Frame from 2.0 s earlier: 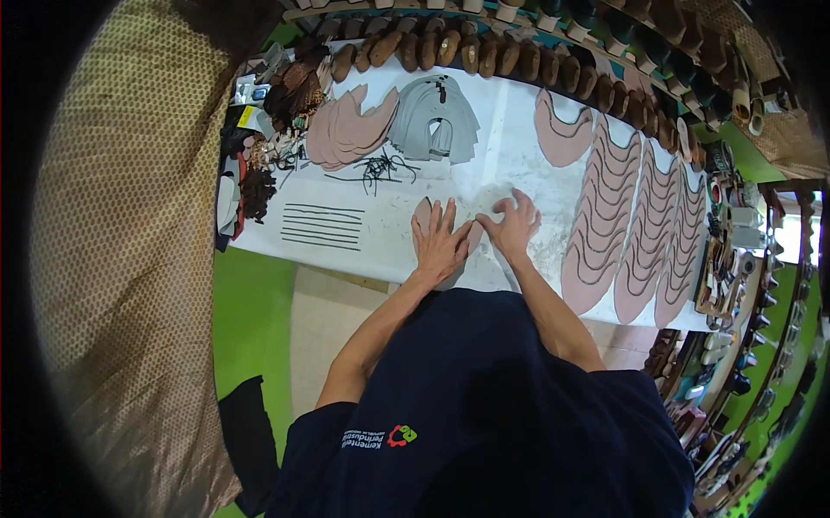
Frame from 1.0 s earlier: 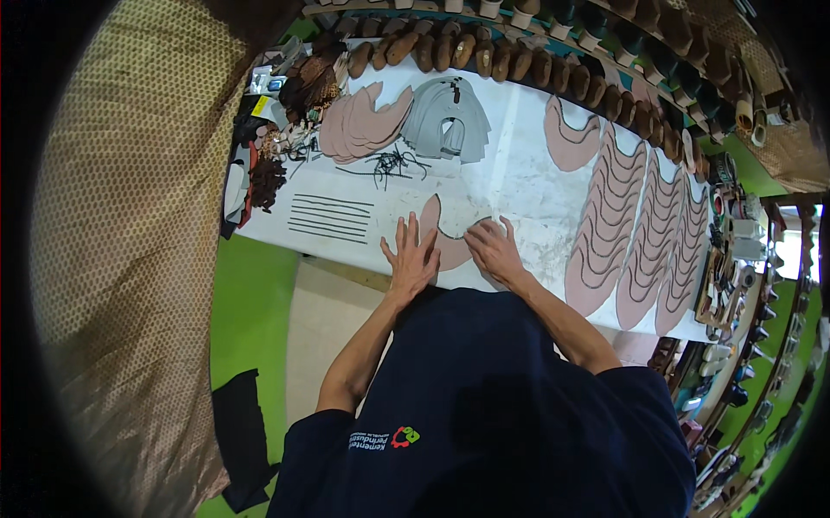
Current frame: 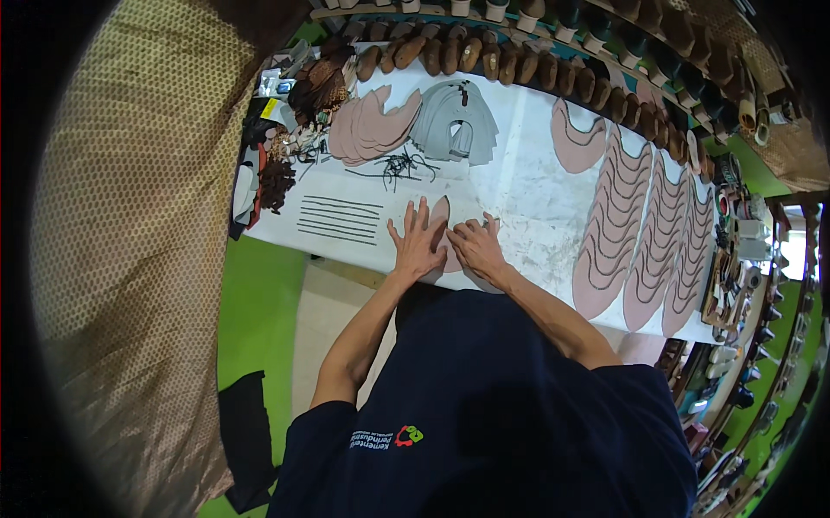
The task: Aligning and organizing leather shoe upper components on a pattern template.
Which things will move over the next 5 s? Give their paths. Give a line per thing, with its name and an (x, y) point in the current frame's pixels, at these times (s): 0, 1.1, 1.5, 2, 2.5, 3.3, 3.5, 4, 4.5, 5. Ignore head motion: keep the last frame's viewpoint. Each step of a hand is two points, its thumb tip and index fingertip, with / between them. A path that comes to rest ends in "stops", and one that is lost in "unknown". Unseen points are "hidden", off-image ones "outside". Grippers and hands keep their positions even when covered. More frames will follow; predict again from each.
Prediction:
pink leather shoe upper with black trim: (453, 258) (443, 251) (442, 249) (450, 249) (449, 251) (469, 251) (493, 249) (553, 209) (569, 174) (569, 172)
left hand: (443, 248)/(445, 219) (433, 216)/(449, 206) (434, 216)/(449, 207) (434, 216)/(450, 200) (433, 224)/(433, 194) (450, 219)/(448, 216) (473, 218)/(470, 214) (519, 183)/(516, 180) (534, 147)/(530, 146) (534, 143)/(531, 142)
right hand: (455, 244)/(448, 231) (450, 241)/(452, 234) (451, 240)/(451, 233) (476, 241)/(491, 224) (494, 240)/(514, 234) (507, 242)/(510, 244) (532, 239)/(534, 241) (582, 201)/(586, 200) (591, 171)/(593, 171) (591, 169)/(593, 169)

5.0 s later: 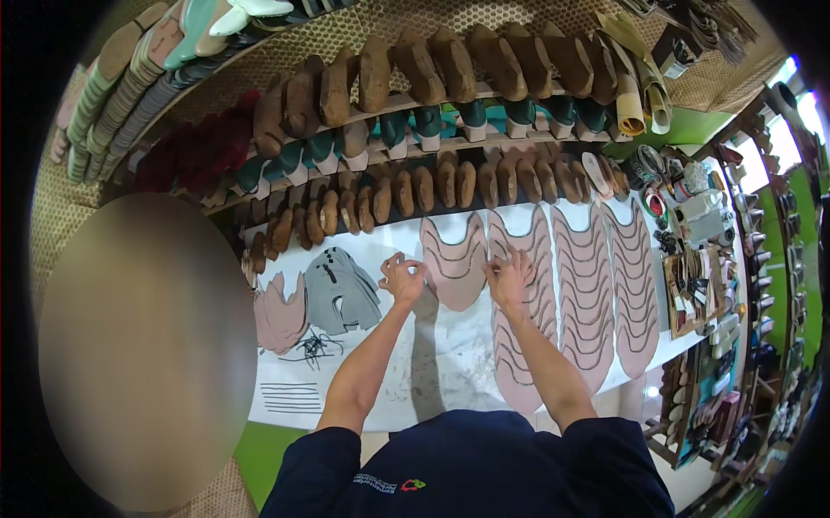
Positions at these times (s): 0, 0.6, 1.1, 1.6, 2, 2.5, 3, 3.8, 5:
pink leather shoe upper: (287, 315) (287, 315) (287, 315) (287, 315) (287, 315) (282, 300) (244, 247) (352, 388) (364, 410)
left hand: (424, 268)/(422, 268) (423, 270)/(418, 263) (413, 335)/(404, 321) (316, 355)/(307, 344) (301, 344)/(299, 326) (304, 341)/(301, 325) unknown
right hand: (486, 269)/(490, 266) (473, 282)/(479, 270) (445, 309)/(448, 301) (338, 335)/(339, 331) (314, 328)/(311, 324) (295, 282)/(294, 278) (259, 235)/(262, 228) (367, 389)/(368, 385) (329, 378)/(330, 376)

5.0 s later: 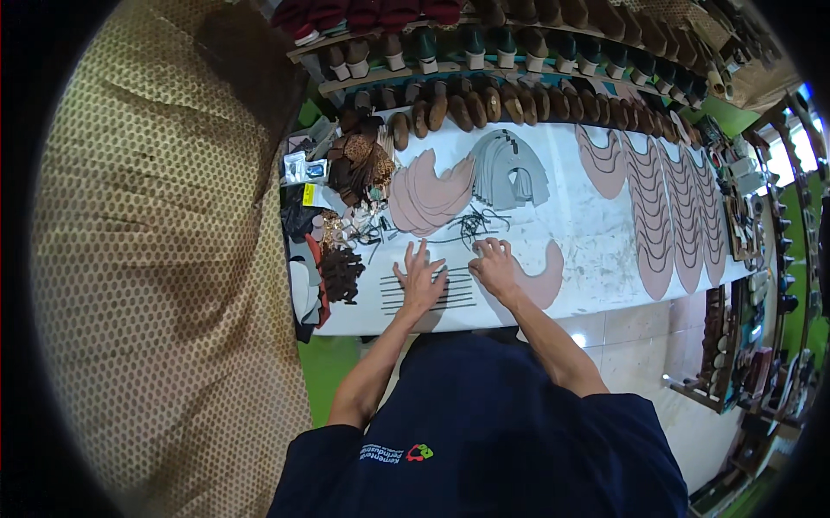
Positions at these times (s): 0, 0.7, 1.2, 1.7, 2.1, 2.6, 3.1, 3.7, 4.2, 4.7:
pink leather shoe upper: (539, 287) (539, 287) (539, 287) (539, 287) (539, 287) (539, 287) (539, 287) (526, 285) stops
thin black trim strip: (447, 269) (506, 274) (554, 285) (557, 288) (558, 289) (562, 288) (559, 287) (549, 275) (543, 271) (541, 271)
left hand: (446, 275)/(444, 264) (480, 284)/(476, 281) (511, 289)/(504, 285) (506, 283)/(501, 279) (493, 274)/(499, 260) (491, 274)/(497, 260) (489, 275)/(497, 260) stops
right hand: (472, 269)/(473, 267) (530, 280)/(535, 276) (585, 297)/(587, 298) (592, 298)/(594, 300) (559, 290)/(562, 287) (518, 289)/(521, 285) (520, 285)/(521, 284) (515, 268)/(519, 267) (508, 257)/(510, 255) unknown

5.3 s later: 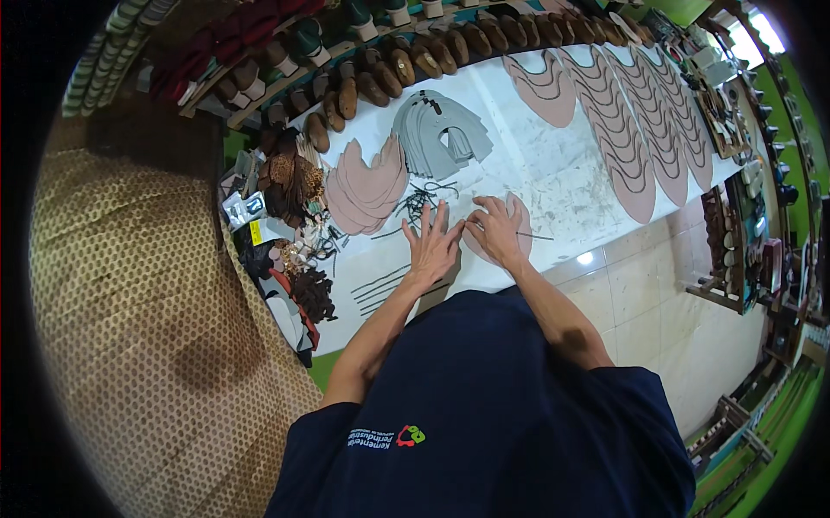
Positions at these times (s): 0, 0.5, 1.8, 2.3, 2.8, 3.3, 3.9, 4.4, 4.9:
right hand: (470, 225)/(473, 220) (485, 228)/(491, 227) (484, 235)/(492, 235) (483, 230)/(490, 231) (483, 232)/(490, 231) (485, 227)/(491, 228) (485, 233)/(492, 235) (485, 241)/(492, 238) (486, 241)/(490, 238)

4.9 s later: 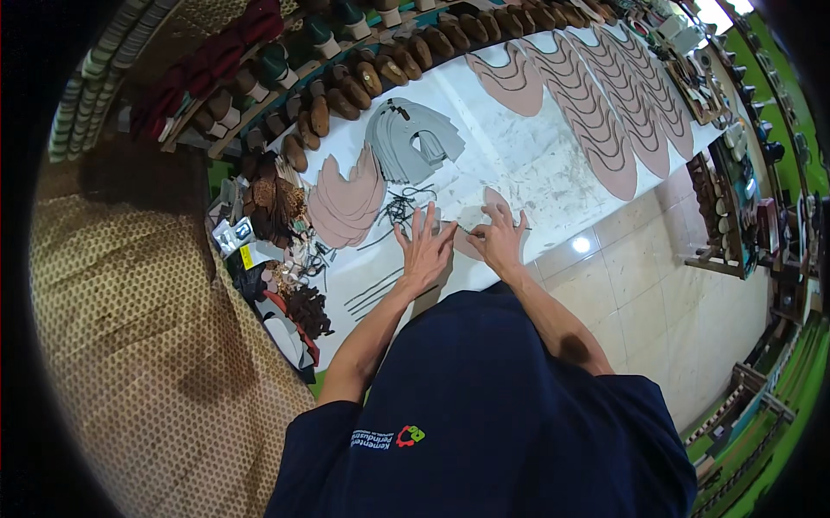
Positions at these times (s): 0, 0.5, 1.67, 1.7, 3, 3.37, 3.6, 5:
left hand: (448, 244)/(456, 223) (450, 244)/(461, 227) (457, 243)/(464, 227) (456, 244)/(465, 227) (466, 255)/(469, 233) stops
right hand: (470, 239)/(474, 236) (470, 239)/(475, 236) (473, 239)/(477, 239) (473, 239)/(477, 238) (500, 241)/(503, 235) (501, 245)/(506, 243) (502, 242)/(506, 240) (501, 231)/(506, 229)

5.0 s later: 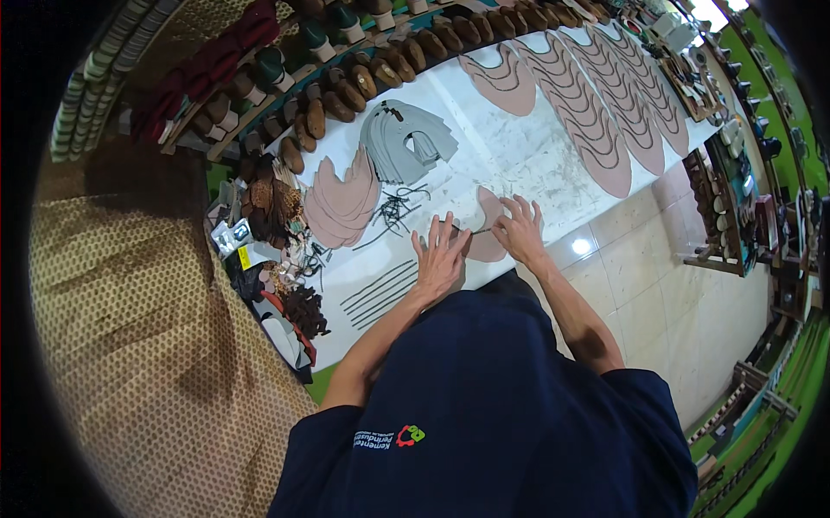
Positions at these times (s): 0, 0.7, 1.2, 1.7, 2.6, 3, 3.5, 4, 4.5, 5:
left hand: (459, 254)/(467, 232) (471, 253)/(472, 231) (476, 250)/(476, 229) (480, 251)/(480, 228) stops
right hand: (494, 230)/(499, 228) (494, 226)/(497, 224) (492, 224)/(496, 222) (490, 222)/(496, 221) (509, 211)/(512, 207) (508, 210)/(506, 203) (498, 215)/(498, 210) (492, 210)/(493, 206) (491, 208)/(490, 205) (490, 207)/(486, 202)

